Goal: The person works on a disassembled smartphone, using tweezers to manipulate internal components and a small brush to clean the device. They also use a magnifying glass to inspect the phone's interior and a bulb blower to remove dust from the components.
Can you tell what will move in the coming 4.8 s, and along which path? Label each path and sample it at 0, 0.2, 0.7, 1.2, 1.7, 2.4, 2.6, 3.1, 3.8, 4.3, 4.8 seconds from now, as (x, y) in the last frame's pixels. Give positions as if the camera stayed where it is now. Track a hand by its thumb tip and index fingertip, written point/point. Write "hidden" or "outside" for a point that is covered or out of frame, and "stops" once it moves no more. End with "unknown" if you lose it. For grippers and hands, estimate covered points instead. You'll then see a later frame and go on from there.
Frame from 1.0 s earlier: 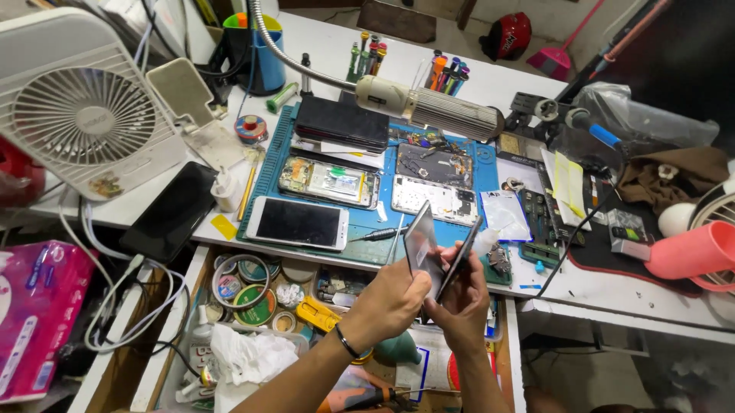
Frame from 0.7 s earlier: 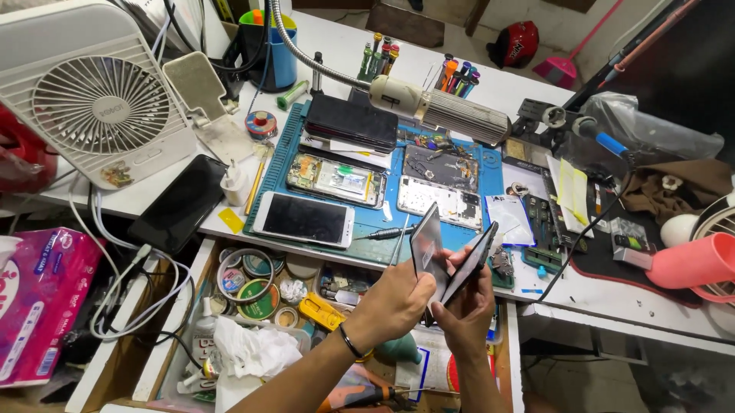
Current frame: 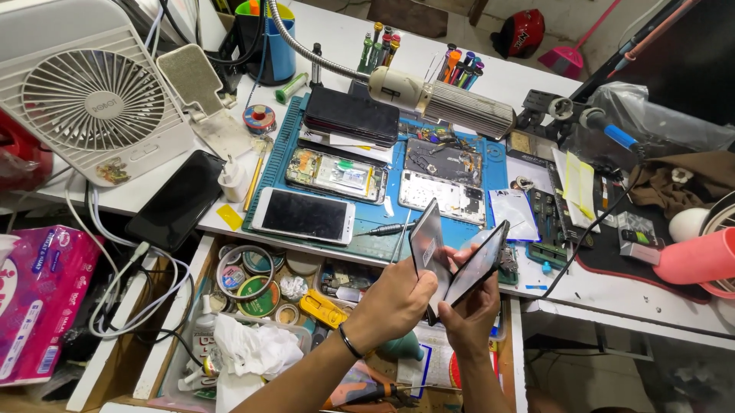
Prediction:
silver-backed phone display panel: (428, 243) (428, 244) (430, 250) (421, 253) (417, 254) (416, 261) (413, 261) (403, 264) (387, 260) (366, 273) (363, 289)
black smartphone body frame: (475, 264) (476, 265) (470, 266) (471, 269) (473, 270) (480, 275) (483, 280) (494, 285) (503, 287) (500, 284) (507, 286)
left hand: (433, 277)/(414, 299) (431, 278)/(412, 300) (437, 289)/(427, 294) (424, 288)/(406, 302) (421, 290)/(403, 306) (423, 289)/(405, 310) (419, 289)/(397, 306) (416, 286)/(401, 307) (407, 272)/(418, 290) (382, 280)/(406, 278) (387, 299)/(409, 305)
right hand: (443, 304)/(471, 248) (443, 304)/(469, 250) (436, 302)/(465, 250) (439, 308)/(466, 247) (441, 310)/(467, 250) (447, 316)/(475, 253) (449, 316)/(481, 257) (462, 320)/(488, 258) (471, 319)/(496, 254) (471, 315)/(488, 249) (482, 321)/(492, 252)

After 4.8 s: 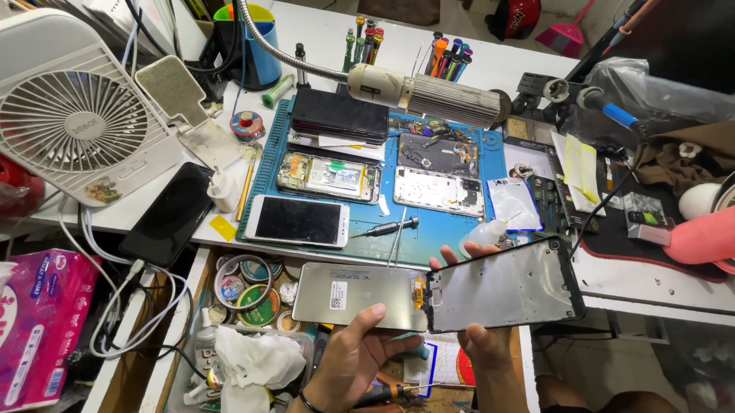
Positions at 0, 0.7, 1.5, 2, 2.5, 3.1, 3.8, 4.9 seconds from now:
silver-backed phone display panel: (358, 296) (369, 301) (377, 314) (376, 329) (375, 344) (379, 356) (393, 359) (398, 362)
black smartphone body frame: (503, 288) (512, 293) (526, 261) (490, 236) (481, 245) (481, 256) (492, 261) (495, 265)
left hand: (383, 306)/(407, 309) (397, 307)/(409, 315) (401, 308)/(391, 288) unknown
right hand: (477, 327)/(486, 252) (486, 335)/(488, 255) (539, 305)/(484, 230) (521, 266)/(453, 211) (514, 270)/(430, 233) (511, 287)/(424, 244) (520, 289)/(442, 249) (519, 298)/(435, 251)

